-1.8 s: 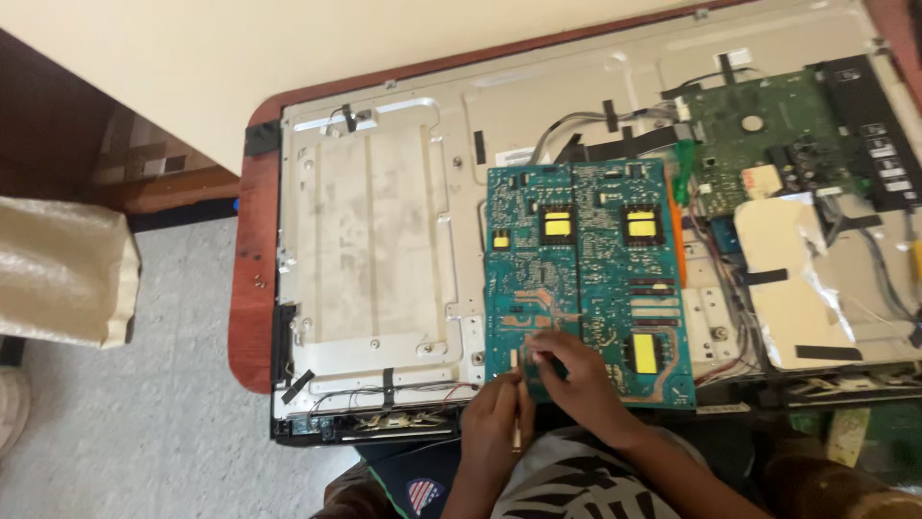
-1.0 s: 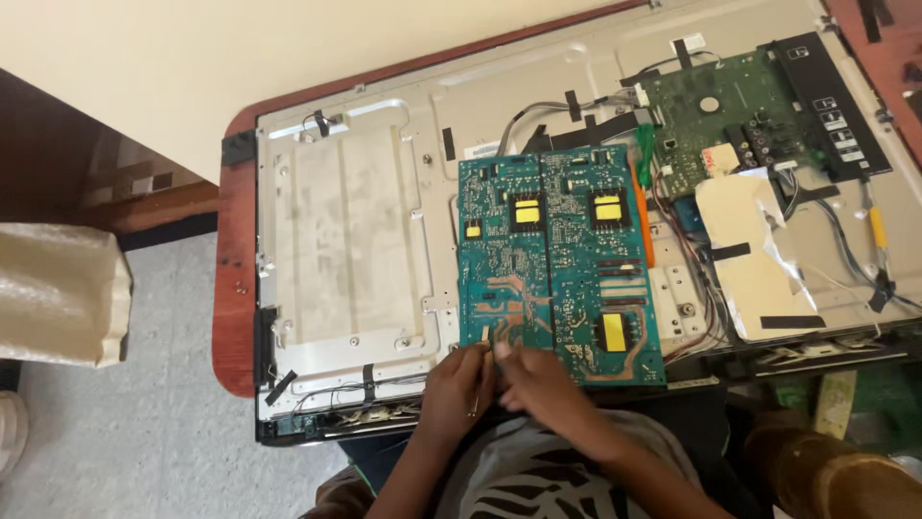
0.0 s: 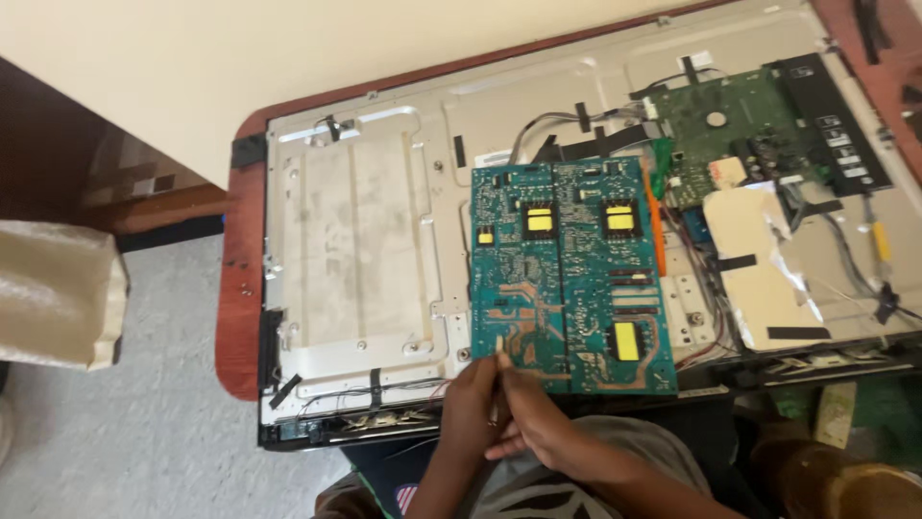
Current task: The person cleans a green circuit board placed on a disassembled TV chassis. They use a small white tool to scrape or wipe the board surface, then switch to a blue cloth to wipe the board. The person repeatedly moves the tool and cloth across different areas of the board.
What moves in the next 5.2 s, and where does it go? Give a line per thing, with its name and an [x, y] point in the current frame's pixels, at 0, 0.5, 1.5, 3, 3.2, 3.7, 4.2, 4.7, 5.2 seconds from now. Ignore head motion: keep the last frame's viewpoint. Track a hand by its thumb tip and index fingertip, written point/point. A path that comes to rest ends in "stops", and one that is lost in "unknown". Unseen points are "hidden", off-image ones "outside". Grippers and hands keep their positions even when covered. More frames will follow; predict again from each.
small scraper knife with white tip and red grip: [497, 382] [502, 377] [499, 378] [460, 415] [456, 398] [465, 403] [464, 397] [499, 356] hidden
orange toothbrush: [655, 225] [655, 225] [655, 225] [651, 199] [664, 180] [548, 328] [571, 294] [583, 297] [583, 297]
left hand: [507, 375]/[501, 354] [508, 374]/[504, 357] [511, 377]/[505, 365] [468, 388]/[462, 374] [466, 384]/[460, 370] [470, 383]/[464, 369] [461, 385]/[457, 363] [516, 339]/[514, 311] [524, 289]/[529, 323]
right hand: [507, 350]/[488, 376] [514, 350]/[494, 370] [512, 346]/[482, 381] [648, 210]/[672, 212] [646, 212]/[651, 219] [592, 366]/[540, 335] [605, 342]/[566, 298] [609, 146]/[598, 197] [608, 118]/[594, 170]

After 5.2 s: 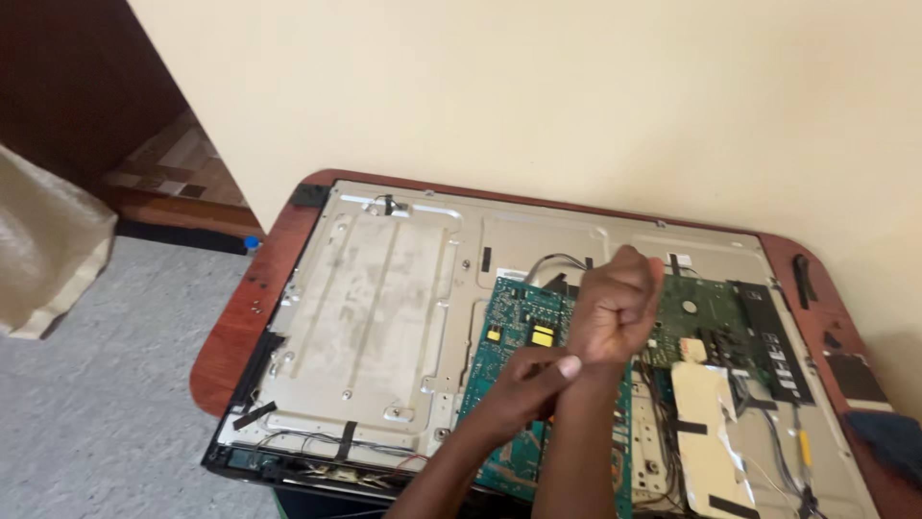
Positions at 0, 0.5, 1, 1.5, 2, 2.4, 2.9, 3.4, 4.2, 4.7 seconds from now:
small scraper knife with white tip and red grip: hidden hidden hidden hidden [550, 444] [523, 422] [509, 426] [519, 436] [507, 436] [501, 422]
left hand: [568, 365]/[557, 398] [566, 364]/[545, 397] [568, 372]/[553, 403] [495, 357]/[512, 348] [448, 393]/[448, 379] [458, 405]/[460, 384] [461, 412]/[461, 383] [464, 415]/[463, 382] [465, 417]/[463, 387] [465, 419]/[464, 393]
right hand: [668, 262]/[648, 294] [674, 268]/[648, 299] [674, 262]/[649, 297] [484, 408]/[483, 388] [517, 440]/[521, 425] [504, 418]/[510, 413] [492, 423]/[502, 420] [501, 427]/[510, 422] [494, 420]/[504, 420] [489, 419]/[497, 420]

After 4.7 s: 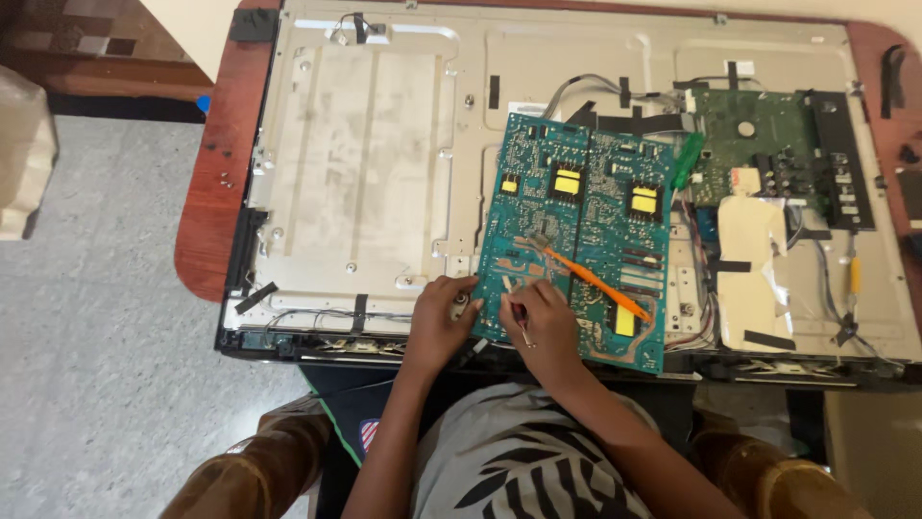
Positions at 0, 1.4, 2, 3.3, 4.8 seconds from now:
small scraper knife with white tip and red grip: [517, 313] [519, 335] [522, 311] [531, 329] [551, 307]
right hand: [505, 311]/[514, 311] [500, 319]/[510, 321] [505, 312]/[519, 314] [509, 316]/[518, 310] [529, 301]/[535, 298]

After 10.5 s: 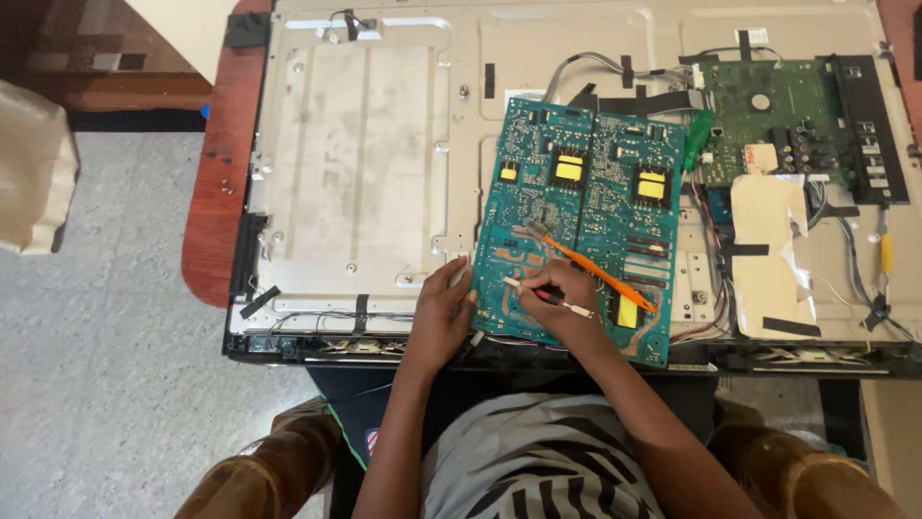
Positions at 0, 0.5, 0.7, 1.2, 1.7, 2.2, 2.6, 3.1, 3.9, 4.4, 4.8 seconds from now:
small scraper knife with white tip and red grip: [547, 297] [543, 291] [546, 294] [549, 296] [541, 290] [538, 302] [534, 302] [563, 357] [505, 340] [439, 334] [439, 336]
orange toothbrush: [594, 270] [594, 270] [594, 270] [594, 270] [594, 270] [594, 270] [594, 270] [594, 270] [594, 270] [565, 279] [562, 295]
left hand: [473, 297]/[471, 271] [471, 299]/[470, 270] [472, 298]/[471, 271] [472, 298]/[471, 273] [470, 301]/[469, 272] [467, 302]/[465, 271] [465, 302]/[464, 272] [502, 314]/[508, 328] [517, 350]/[512, 327] [451, 316]/[448, 305] [449, 312]/[445, 302]
right hand: [521, 292]/[530, 288] [519, 292]/[525, 287] [519, 286]/[528, 284] [521, 290]/[531, 287] [518, 291]/[525, 286] [511, 295]/[515, 290] [509, 295]/[515, 290] [530, 348]/[535, 338] [540, 374]/[518, 321] [584, 307]/[572, 275] [583, 334]/[549, 295]

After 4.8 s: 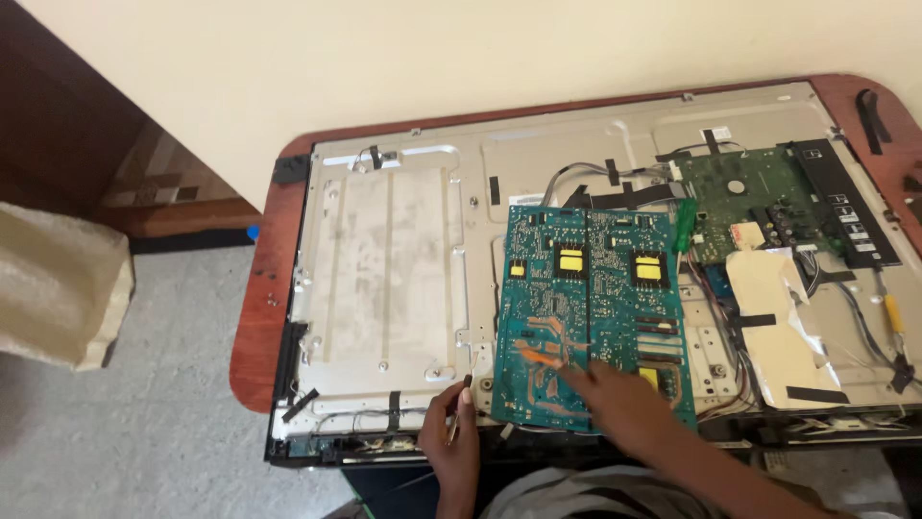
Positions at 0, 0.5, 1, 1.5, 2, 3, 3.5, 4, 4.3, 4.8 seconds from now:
small scraper knife with white tip and red grip: [458, 415] [458, 415] [523, 392] [525, 411] [524, 407] [525, 403] [522, 407] [522, 400] [519, 400] [513, 408]
orange toothbrush: [573, 371] [586, 369] [623, 318] [634, 326] stops
left hand: [467, 391]/[463, 381] [467, 392]/[465, 382] [528, 399]/[519, 378] [534, 407]/[528, 396] [530, 397]/[525, 392] [534, 390]/[526, 391] [531, 388]/[526, 384] [531, 388]/[524, 388] [529, 389]/[522, 389] [525, 394]/[519, 391]
right hand: [597, 408]/[560, 371] [609, 413]/[564, 377] [627, 345]/[612, 311] [555, 396]/[551, 381] [533, 398]/[525, 378] [531, 400]/[527, 373] [529, 409]/[527, 378] stops

